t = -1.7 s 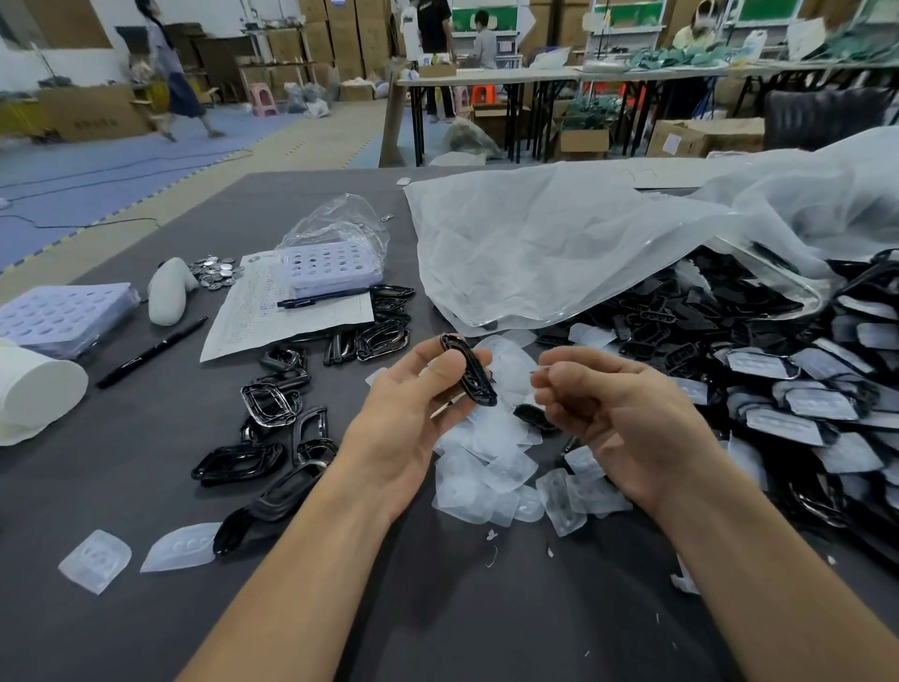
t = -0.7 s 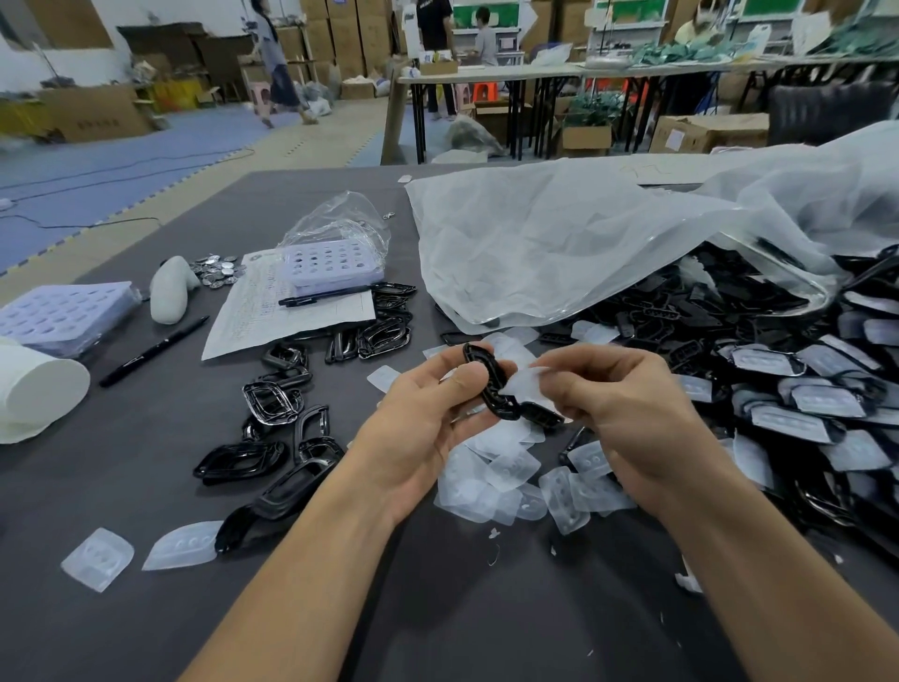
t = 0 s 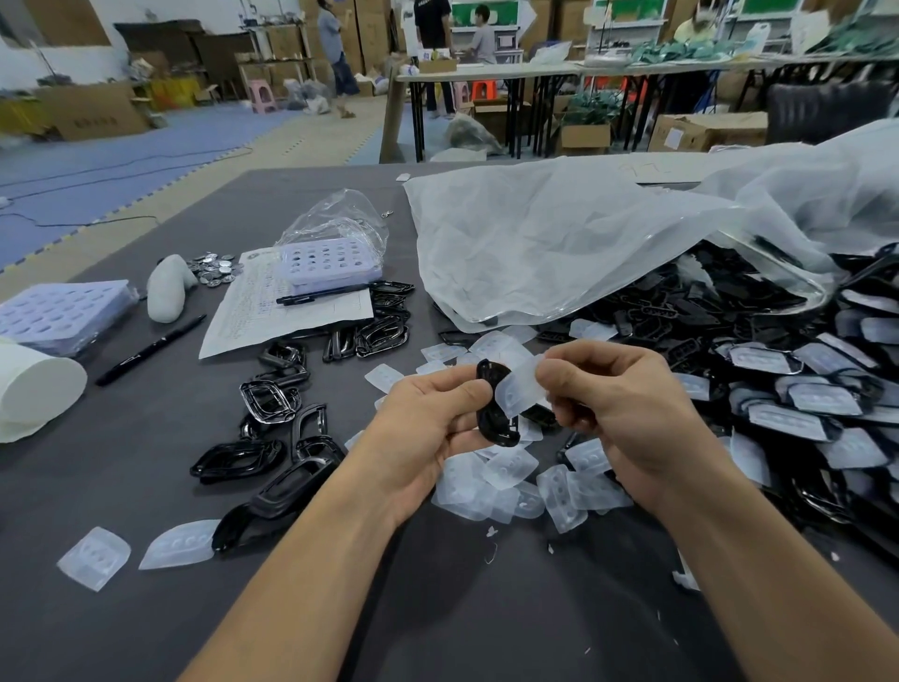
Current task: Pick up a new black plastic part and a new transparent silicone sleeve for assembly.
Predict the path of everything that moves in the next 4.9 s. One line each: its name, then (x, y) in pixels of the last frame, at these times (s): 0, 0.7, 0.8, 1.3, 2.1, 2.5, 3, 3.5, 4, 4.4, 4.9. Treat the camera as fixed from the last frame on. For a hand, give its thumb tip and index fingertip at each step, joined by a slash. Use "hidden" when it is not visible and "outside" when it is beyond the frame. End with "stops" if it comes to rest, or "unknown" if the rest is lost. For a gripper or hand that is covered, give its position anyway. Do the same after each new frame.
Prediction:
black plastic key fob shell: (496, 404) (490, 393) (489, 393) (481, 407) (505, 411) (508, 411) (508, 411) (502, 413) (501, 388) (499, 388) (500, 379)
translucent silicone sleeve: (520, 388) (521, 383) (518, 383) (535, 378) (500, 404) (501, 407) (506, 407) (502, 409) (500, 386) (497, 387) (497, 377)
left hand: (490, 390)/(510, 382) (483, 394)/(491, 374) (484, 393)/(492, 372) (484, 399)/(490, 375) (475, 375)/(506, 377) (484, 379)/(515, 380) (498, 406)/(513, 382) (492, 395)/(502, 381) (485, 397)/(499, 374) (480, 385)/(482, 379) (474, 379)/(483, 375)
right hand: (529, 372)/(537, 373) (526, 387)/(532, 397) (523, 396)/(530, 404) (536, 373)/(542, 373) (504, 396)/(509, 409) (502, 388)/(520, 418) (506, 388)/(524, 414) (496, 395)/(520, 419) (521, 383)/(517, 397) (514, 381)/(518, 387) (510, 387)/(509, 370)

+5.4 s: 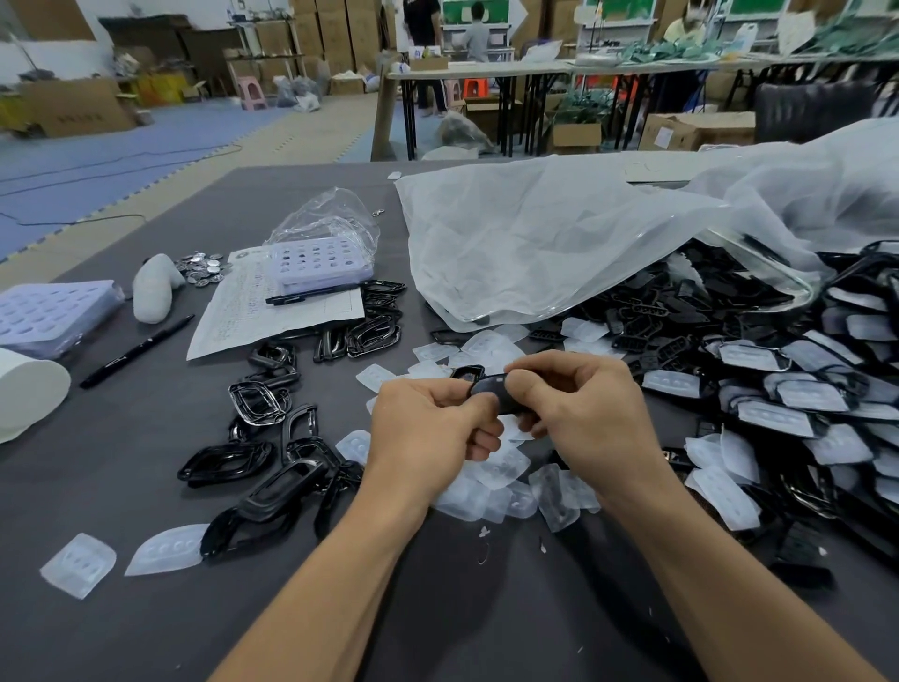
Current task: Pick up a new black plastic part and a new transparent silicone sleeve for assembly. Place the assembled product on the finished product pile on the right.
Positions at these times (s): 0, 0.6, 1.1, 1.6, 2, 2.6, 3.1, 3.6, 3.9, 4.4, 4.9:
black plastic insert: hidden hidden hidden hidden hidden (531, 413) (520, 410) (528, 415) (530, 401) (497, 398) (488, 403)
left hand: (491, 404)/(504, 409) (469, 385)/(485, 411) (465, 408)/(492, 395) (490, 408)/(506, 391) (484, 393)/(498, 373) (474, 390)/(482, 387) (459, 406)/(474, 372) (397, 374)/(407, 339) (301, 413)/(300, 406) (323, 424)/(318, 363) (371, 363)/(392, 365)
right hand: (514, 374)/(503, 373) (514, 380)/(493, 389) (517, 404)/(499, 378) (508, 407)/(492, 381) (527, 388)/(521, 381) (776, 348)/(789, 336) (532, 400)/(503, 374) (528, 416)/(512, 405) (532, 403)/(525, 405) (507, 405)/(492, 370) (491, 408)/(488, 404)

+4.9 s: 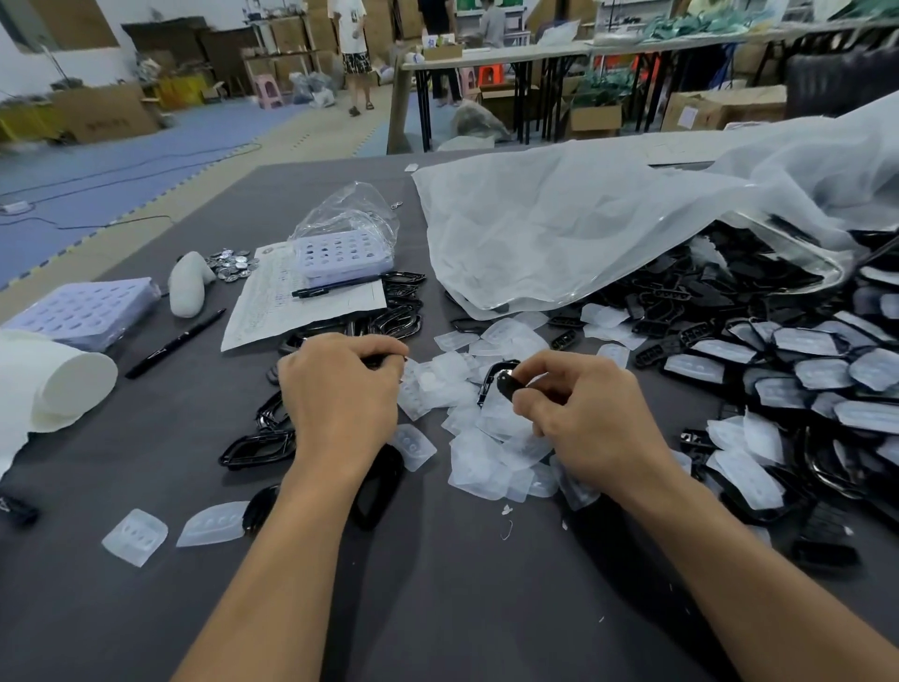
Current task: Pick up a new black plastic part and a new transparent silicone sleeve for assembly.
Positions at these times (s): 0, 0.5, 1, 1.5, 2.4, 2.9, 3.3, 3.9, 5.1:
glossy black oval frame: (374, 360) (508, 376) (512, 388) (523, 393) (518, 375) (517, 356) (519, 354) (512, 350) (525, 374)
black plastic insert: (510, 385) (513, 370) (514, 384) (521, 383) (524, 369) (544, 357) (536, 355) (517, 348) (528, 374)
left hand: (396, 350)/(416, 351) (482, 365)/(484, 349) (491, 378)/(491, 354) (498, 383)/(502, 368) (508, 384)/(507, 354) (503, 374)/(499, 357) (522, 377)/(530, 391) (520, 375)/(520, 387) (526, 384)/(532, 373)
right hand: (513, 392)/(509, 388) (523, 382)/(504, 381) (525, 402)/(500, 394) (533, 395)/(499, 346) (546, 340)/(514, 382) (540, 355)/(530, 356) (540, 376)/(519, 357) (515, 381)/(499, 352) (529, 369)/(531, 352)

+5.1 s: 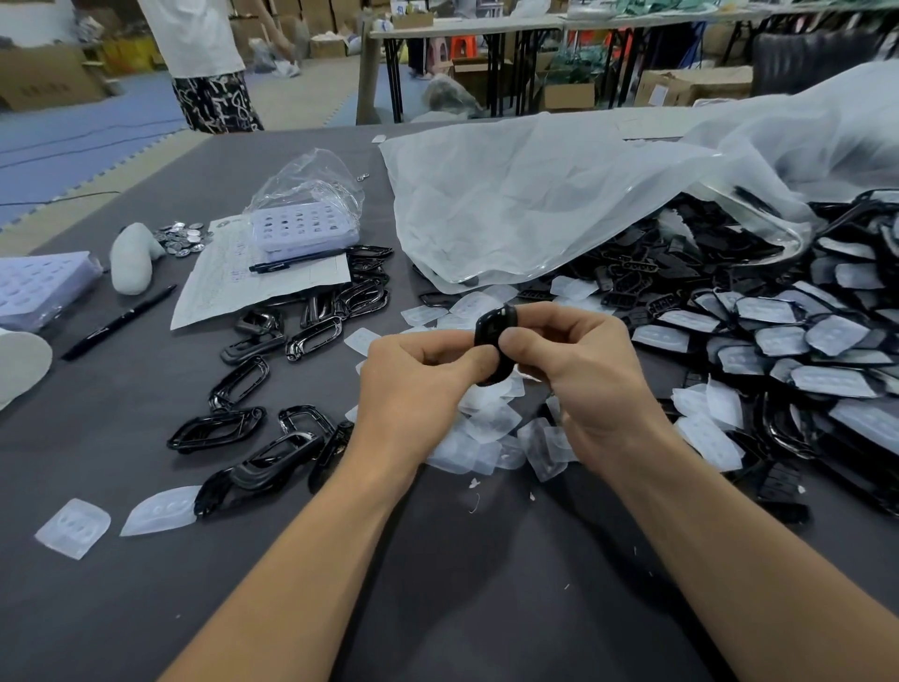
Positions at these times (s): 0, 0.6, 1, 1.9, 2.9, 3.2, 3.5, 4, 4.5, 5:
glossy black oval frame: (493, 346) (490, 368) (483, 352) (475, 337) (412, 342) (427, 350) (453, 363) (462, 369) stops
black plastic insert: (494, 343) (493, 367) (483, 351) (476, 334) (413, 341) (428, 349) (454, 363) (463, 369) stops
left hand: (494, 356)/(500, 345) (478, 348)/(485, 345) (461, 329)/(475, 333) (474, 345)/(471, 324) (404, 346)/(420, 319) (420, 351)/(434, 322) (449, 363)/(470, 338) (463, 350)/(481, 348) (460, 348)/(478, 343) (457, 341)/(476, 340)
right hand: (497, 341)/(499, 323) (489, 360)/(489, 353) (482, 354)/(476, 358) (486, 362)/(484, 357) (467, 376)/(450, 363) (500, 320)/(497, 325) (505, 320)/(496, 327) (501, 320)/(505, 344) (502, 341)/(492, 312) (510, 360)/(489, 344)

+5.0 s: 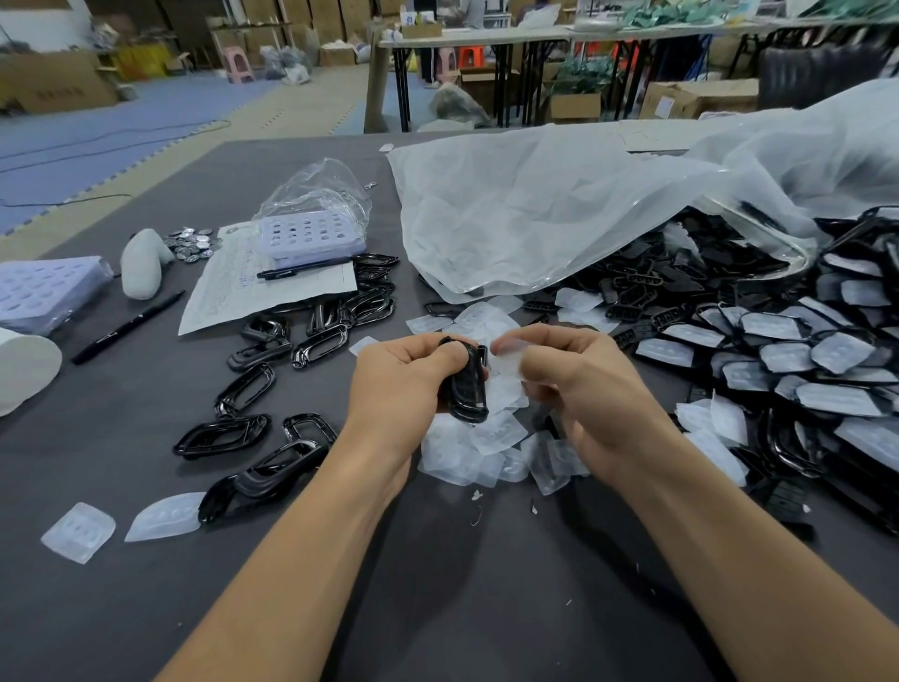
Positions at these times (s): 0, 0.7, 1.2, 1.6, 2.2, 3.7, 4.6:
glossy black oval frame: (465, 380) (473, 382) (485, 385) (495, 390) (495, 386) (489, 372) (487, 368)
black plastic insert: (466, 380) (474, 382) (485, 383) (495, 390) (495, 386) (489, 372) (487, 368)
translucent silicone sleeve: (506, 361) (507, 357) (499, 375) (489, 386) (491, 383) (486, 370) (484, 368)
left hand: (459, 352)/(479, 351) (464, 357)/(484, 350) (456, 349)/(491, 352) (469, 352)/(507, 352) (477, 378)/(501, 357) (464, 366)/(480, 350) (465, 350)/(485, 351)
right hand: (512, 372)/(491, 356) (503, 354)/(504, 342) (493, 350)/(492, 348) (474, 364)/(488, 369) (480, 360)/(482, 362) (507, 371)/(478, 356) (499, 359)/(482, 348)

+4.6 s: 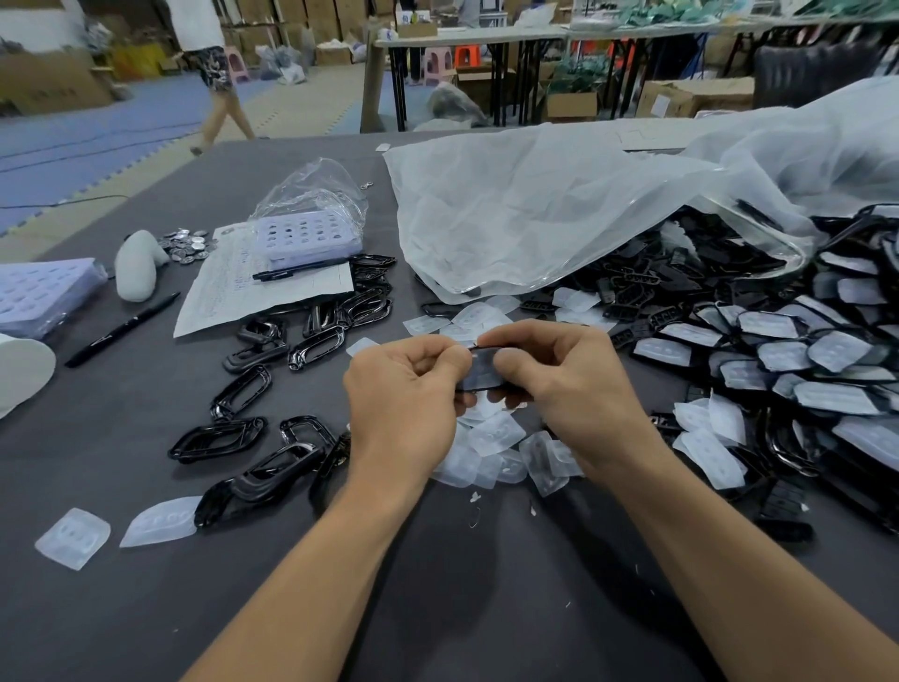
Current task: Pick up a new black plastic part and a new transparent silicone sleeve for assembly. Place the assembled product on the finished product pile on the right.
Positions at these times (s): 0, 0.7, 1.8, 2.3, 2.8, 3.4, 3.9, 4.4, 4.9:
glossy black oval frame: (485, 368) (491, 378) (497, 371) (630, 350) hidden hidden hidden hidden hidden
black plastic insert: (485, 368) (491, 378) (497, 371) (630, 350) hidden hidden hidden hidden hidden
translucent silicone sleeve: (482, 368) (488, 378) (493, 371) (627, 351) hidden hidden hidden hidden hidden
glossy black oval frame: (316, 347) (316, 347) (316, 347) (316, 347) (316, 347) (372, 351) (367, 360) (419, 335) (465, 351)
black plastic insert: hidden hidden hidden hidden hidden hidden (569, 359) (535, 328) (496, 362)
left hand: (462, 351)/(482, 352) (477, 394)/(496, 364) (478, 377)/(494, 357) (470, 359)/(464, 332) (410, 359)/(429, 334) (380, 359)/(383, 346) (377, 365)/(385, 354) (410, 338)/(398, 300) (456, 352)/(454, 329)
right hand: (497, 360)/(480, 349) (502, 359)/(488, 360) (505, 378)/(490, 354) (650, 347)/(627, 314) (664, 346)/(645, 288) (560, 369)/(516, 346) (558, 376)/(537, 349) (552, 323)/(535, 312) (508, 350)/(504, 337)

